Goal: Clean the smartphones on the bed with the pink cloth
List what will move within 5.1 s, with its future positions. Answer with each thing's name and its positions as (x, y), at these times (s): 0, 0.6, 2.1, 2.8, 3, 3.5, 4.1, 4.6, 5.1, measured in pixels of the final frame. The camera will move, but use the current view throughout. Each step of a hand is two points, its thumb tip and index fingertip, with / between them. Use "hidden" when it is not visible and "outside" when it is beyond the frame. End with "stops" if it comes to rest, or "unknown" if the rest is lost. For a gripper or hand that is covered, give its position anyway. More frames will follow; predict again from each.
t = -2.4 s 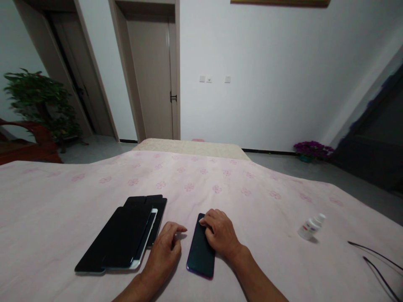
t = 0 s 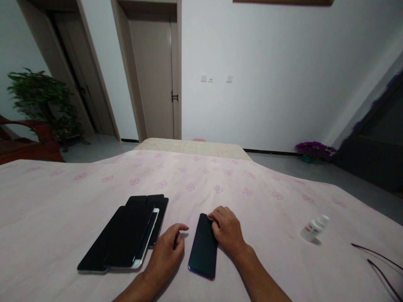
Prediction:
dark smartphone with purple edges: (204, 246) (204, 246) (204, 246) (204, 246) (204, 246) (204, 246) (206, 245) (206, 234) (207, 234)
small pale wiping cloth: (210, 218) (207, 218) (201, 232) (205, 227) (208, 220) (208, 223) (210, 217) (207, 216) (209, 211)
left hand: (181, 239)/(188, 231) (181, 239)/(188, 230) (182, 239)/(189, 228) (180, 240)/(188, 228) (180, 240)/(188, 228) (180, 241)/(188, 229) (201, 281)/(206, 265) (196, 255)/(204, 249) (198, 257)/(205, 249)
right hand: (217, 222)/(210, 221) (215, 223)/(208, 222) (212, 234)/(203, 235) (214, 228)/(207, 230) (215, 223)/(209, 225) (215, 225)/(208, 227) (217, 220)/(210, 219) (215, 220)/(207, 218) (217, 215)/(208, 213)

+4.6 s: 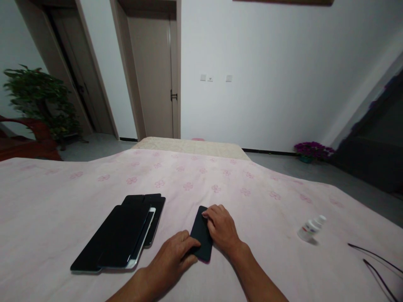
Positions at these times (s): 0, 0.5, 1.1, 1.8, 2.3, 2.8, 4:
small pale wiping cloth: (204, 216) (206, 210) (207, 212) (205, 213) (203, 219) (199, 223) (202, 222)
left hand: (192, 255)/(200, 248) (194, 256)/(201, 248) (192, 248)/(200, 245) (182, 243)/(195, 235) (182, 241)/(194, 232) (182, 241)/(193, 230) (184, 243)/(194, 234)
right hand: (212, 219)/(204, 217) (214, 214)/(205, 212) (215, 215)/(207, 214) (214, 217)/(205, 216) (213, 223)/(204, 222) stops

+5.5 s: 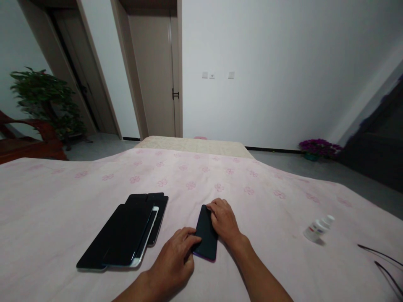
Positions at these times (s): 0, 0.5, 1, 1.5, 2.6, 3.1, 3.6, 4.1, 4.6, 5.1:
small pale wiping cloth: (208, 207) (208, 212) (206, 221) (203, 231) (199, 235) (198, 235) (200, 233) (202, 231) (201, 232) (201, 239)
left hand: (186, 254)/(203, 240) (197, 252)/(204, 240) (199, 254)/(203, 239) (198, 253)/(203, 238) (195, 250)/(193, 246) (196, 249)/(195, 238) (196, 249)/(200, 238) (196, 251)/(201, 233) (197, 251)/(201, 230) (198, 253)/(199, 225)
right hand: (215, 212)/(206, 209) (216, 219)/(206, 216) (215, 226)/(206, 226) (213, 233)/(205, 233) (211, 241)/(202, 241) (209, 241)/(200, 241) (210, 234)/(201, 235) (211, 235)/(203, 237) (210, 236)/(202, 238) (210, 242)/(204, 243)

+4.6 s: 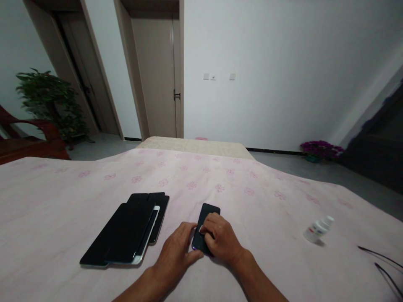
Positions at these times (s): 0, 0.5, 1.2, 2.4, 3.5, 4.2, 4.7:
small pale wiping cloth: (201, 232) (201, 238) (210, 224) (210, 212) (208, 220) (203, 214) (200, 224)
left hand: (197, 250)/(201, 230) (198, 252)/(199, 224) (216, 265)/(206, 227) (197, 257)/(202, 227) (200, 256)/(207, 237) stops
right hand: (210, 235)/(202, 237) (210, 241)/(204, 243) (217, 225)/(212, 228) (217, 218)/(209, 214) (217, 224)/(209, 224) (211, 220)/(202, 218) (208, 226)/(201, 229)

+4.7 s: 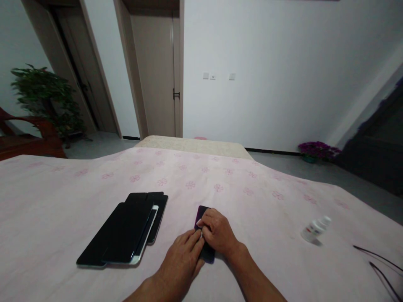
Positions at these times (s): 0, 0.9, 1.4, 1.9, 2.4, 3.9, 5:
small pale wiping cloth: (199, 224) (201, 209) (209, 213) (210, 215) (204, 224) (212, 215) (201, 223)
right hand: (206, 225)/(200, 228) (208, 215)/(198, 213) (217, 217)/(208, 215) (217, 220)/(209, 219) (213, 226)/(204, 229) (219, 218)/(212, 217) (210, 227)/(199, 227)

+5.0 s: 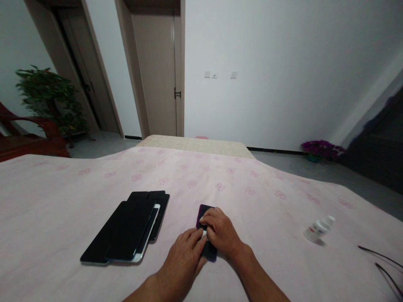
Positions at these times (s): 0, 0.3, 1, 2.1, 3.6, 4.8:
dark smartphone with purple edges: (207, 232) (207, 232) (207, 231) (214, 220) (213, 236) (213, 234)
small pale wiping cloth: (202, 222) (210, 214) (208, 215) (228, 204) (209, 211) (208, 214)
left hand: (202, 256)/(209, 236) (202, 256)/(209, 237) (201, 257)/(208, 237) (227, 240)/(221, 231) (203, 256)/(208, 240) (204, 255)/(209, 237)
right hand: (211, 226)/(201, 226) (217, 218)/(209, 219) (216, 218)/(208, 218) (232, 207)/(227, 202) (213, 210)/(207, 212) (216, 219)/(205, 218)

